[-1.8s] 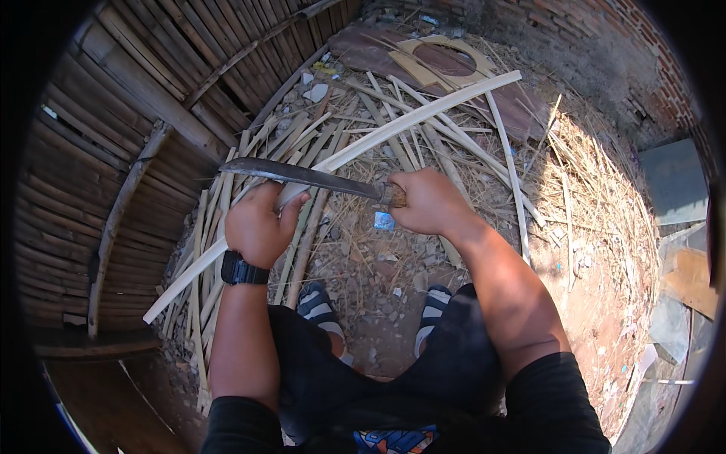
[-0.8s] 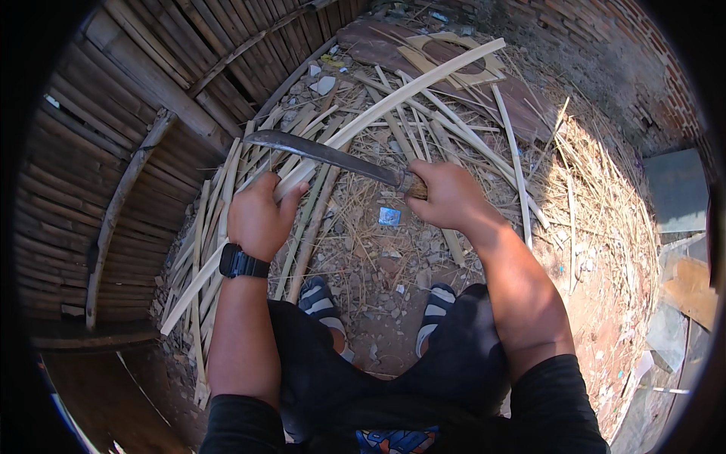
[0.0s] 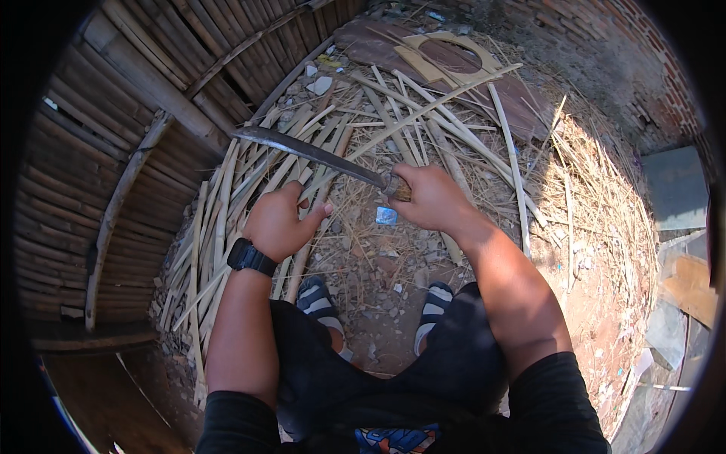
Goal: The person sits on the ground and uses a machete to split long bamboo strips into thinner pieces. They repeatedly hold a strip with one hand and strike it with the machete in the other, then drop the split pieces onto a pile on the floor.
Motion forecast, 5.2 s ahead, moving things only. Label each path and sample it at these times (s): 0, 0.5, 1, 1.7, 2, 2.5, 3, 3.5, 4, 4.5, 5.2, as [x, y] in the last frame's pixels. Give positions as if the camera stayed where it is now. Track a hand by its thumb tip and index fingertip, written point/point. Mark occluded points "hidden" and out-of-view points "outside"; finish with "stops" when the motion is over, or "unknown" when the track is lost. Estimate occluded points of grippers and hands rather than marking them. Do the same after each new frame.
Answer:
machete: [327, 158] [329, 169] [382, 127] [331, 176] [325, 192] [399, 107] [399, 114] [421, 112] [414, 115] [397, 108] [349, 145]
thin pale bamboo strip: [335, 171] [341, 180] [335, 187] [342, 181] [344, 179] [334, 170] [339, 177] [333, 178] [339, 180] [333, 164] [334, 160]
left hand: [329, 209]/[295, 207] [336, 227]/[308, 221] [331, 237]/[303, 230] [329, 242]/[301, 241] [333, 240]/[308, 232] [326, 226]/[299, 220] [324, 234]/[296, 228] [315, 236]/[288, 233] [314, 241]/[292, 236] [315, 228]/[290, 224] [323, 206]/[293, 198]
right hand: [395, 201]/[394, 177] [398, 204]/[394, 183] [412, 189]/[415, 175] [410, 197]/[406, 178] [407, 195]/[405, 177] [423, 179]/[423, 163] [432, 176]/[434, 160] [454, 172]/[456, 158] [439, 175]/[443, 163] [432, 176]/[433, 160] [414, 194]/[414, 176]

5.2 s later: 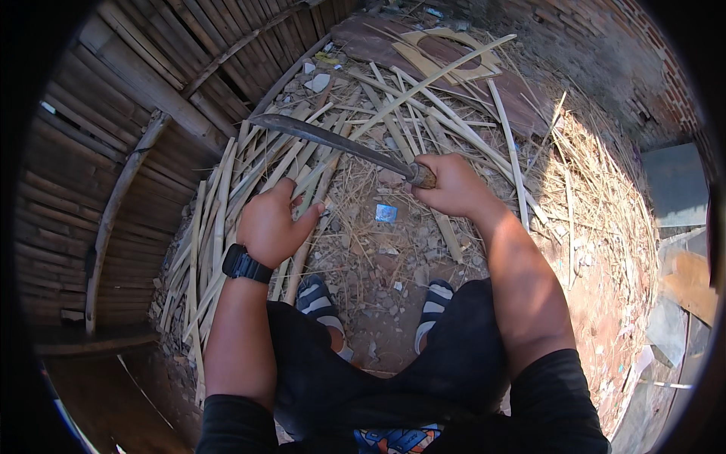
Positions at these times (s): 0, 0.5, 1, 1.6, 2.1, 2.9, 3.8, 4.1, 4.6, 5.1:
machete: [345, 144] [359, 129] [312, 178] [428, 99] [391, 115] [455, 96] [370, 158] [384, 171] [499, 110] [464, 121]
thin pale bamboo strip: [329, 159] [340, 177] [338, 170] [346, 177] [342, 174] [342, 182] [342, 221] [347, 225] [413, 98] [443, 116]
left hand: [319, 206]/[289, 198] [331, 231]/[306, 221] [331, 236]/[306, 225] [333, 243]/[306, 236] [326, 242]/[300, 237] [321, 247]/[298, 240] [340, 255]/[313, 244] [342, 256]/[322, 233] [310, 210]/[293, 165] [207, 232]/[202, 226]
right hand: [411, 193]/[411, 174] [407, 188]/[408, 175] [396, 197]/[397, 183] [436, 171]/[438, 159] [426, 178]/[427, 165] [456, 160]/[459, 149] [425, 197]/[426, 171] [440, 219]/[439, 196] [507, 171]/[511, 160] [485, 179]/[490, 164]

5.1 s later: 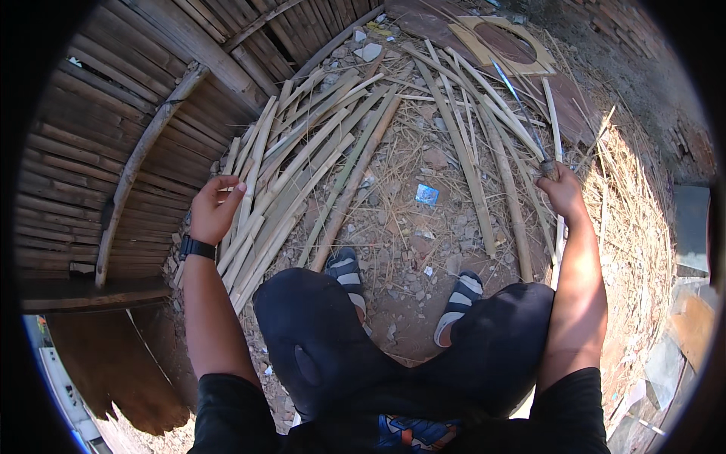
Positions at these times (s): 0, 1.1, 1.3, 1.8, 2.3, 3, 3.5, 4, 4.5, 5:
machete: [526, 118] [520, 130] [519, 131] [518, 132] [517, 134] [519, 129] [517, 127] [505, 139] [356, 137] [352, 188]
wide bamboo strip with a node: hidden hidden hidden [248, 267] [251, 269] [183, 228] [199, 136] [311, 148] [297, 167] [300, 171]
left hand: [242, 190]/[236, 183] [269, 270]/[249, 257] [265, 271]/[244, 257] [269, 274]/[249, 259] [264, 271]/[253, 262] [184, 215]/[184, 208] unknown
right hand: [538, 180]/[544, 166] [531, 189]/[534, 179] [531, 191]/[534, 179] [530, 191]/[535, 179] [529, 193]/[534, 181] [527, 186]/[535, 175] [527, 185]/[544, 165] [513, 189]/[520, 171] [365, 223]/[381, 214] [361, 260]/[371, 244]

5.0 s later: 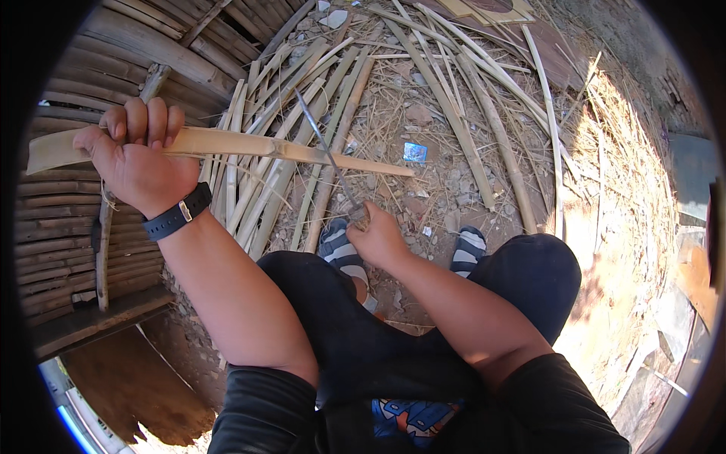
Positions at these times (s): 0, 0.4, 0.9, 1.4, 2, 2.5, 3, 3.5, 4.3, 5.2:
machete: [329, 157] [287, 160] [304, 173] [312, 175] [343, 187] [328, 174] [323, 173] [389, 142] [562, 81] [483, 49]
wide bamboo strip with a node: [261, 146] [260, 146] [257, 155] [255, 160] [250, 164] [251, 163] [255, 160] [246, 145] [396, 76] [450, 103]
left hand: [74, 140]/[122, 133] [84, 130]/[127, 125] [84, 152]/[124, 141] [93, 159]/[124, 152] [94, 160]/[123, 152] [94, 162]/[124, 154] [92, 162]/[124, 154] [75, 192]/[98, 180] [141, 123]/[145, 149] [374, 200]/[335, 99]
right hand: [351, 231]/[359, 212] [327, 233]/[336, 212] [333, 237]/[341, 221] [337, 235]/[347, 215] [354, 238]/[364, 219] [344, 230]/[353, 215] [348, 233]/[356, 214] [361, 182]/[366, 179] [519, 81]/[514, 75] [450, 100]/[446, 91]

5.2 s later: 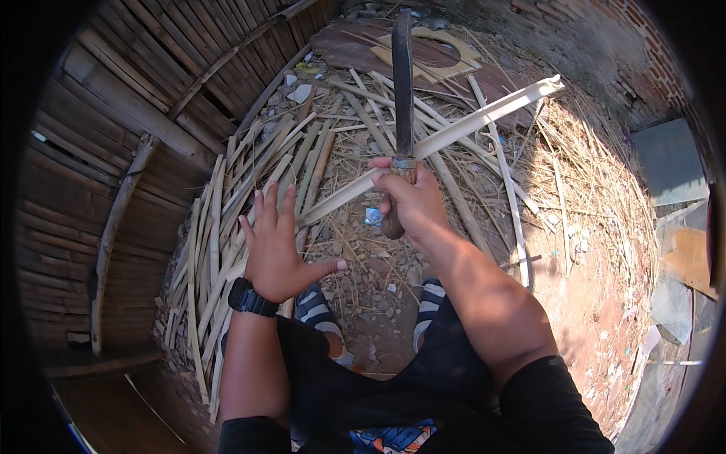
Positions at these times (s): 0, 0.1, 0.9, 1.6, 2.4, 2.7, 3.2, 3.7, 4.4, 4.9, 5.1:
machete: [404, 123] [391, 126] [356, 123] [339, 156] [416, 101] [341, 150] [334, 150] [332, 144] [411, 110] [442, 110] [383, 139]
wide bamboo strip with a node: [380, 176] [369, 183] [265, 171] [285, 194] [284, 186] [287, 187] [288, 174] [286, 178] [277, 184] [281, 196] [283, 201]
left hand: [325, 264]/[287, 185] [323, 254]/[287, 185] [239, 215]/[222, 225] [263, 224]/[246, 230] [253, 223]/[239, 229] [256, 222]/[243, 228] [245, 219]/[233, 220] [246, 222]/[234, 217] [241, 223]/[230, 217] [254, 222]/[244, 214] [257, 223]/[247, 218]
right hand: [378, 174]/[377, 165] [369, 180]/[367, 170] [417, 175]/[420, 155] [409, 184]/[406, 163] [438, 159]/[443, 143] [416, 178]/[415, 158] [404, 186]/[406, 166] [398, 186]/[400, 166] [439, 166]/[443, 150] [455, 161]/[466, 144] [431, 179]/[437, 157]

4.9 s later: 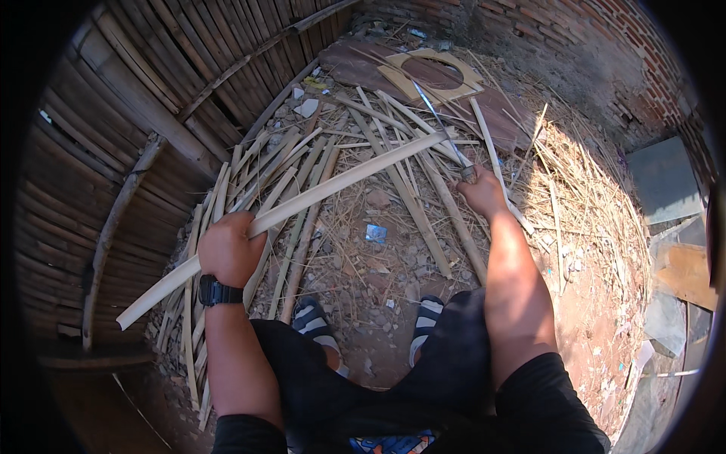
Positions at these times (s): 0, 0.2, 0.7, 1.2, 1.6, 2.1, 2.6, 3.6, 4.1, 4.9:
machete: [445, 132] [388, 157] [435, 130] [447, 143] [470, 146] [487, 132] [300, 191] [303, 204] [342, 156] [318, 203]
wide bamboo strip with a node: [289, 208] [290, 212] [260, 154] [302, 200] [335, 208] [315, 200] [327, 201] [324, 209] [319, 201] [315, 191]
left hand: [261, 231]/[251, 223] [263, 233]/[254, 227] [253, 212]/[239, 216] [295, 219]/[277, 218] [323, 231]/[307, 214] [307, 242]/[287, 237] [316, 247]/[294, 232] [327, 256]/[303, 248] [312, 254]/[285, 248] [298, 241]/[271, 241]
right hand: [456, 181]/[466, 165] [433, 197]/[439, 177] [450, 182]/[462, 176] [409, 160]/[413, 165] [416, 158]/[422, 161] [446, 149]/[453, 158] [374, 225]/[373, 204] [376, 223]/[373, 206] [392, 204]/[393, 189] [398, 212]/[390, 196]

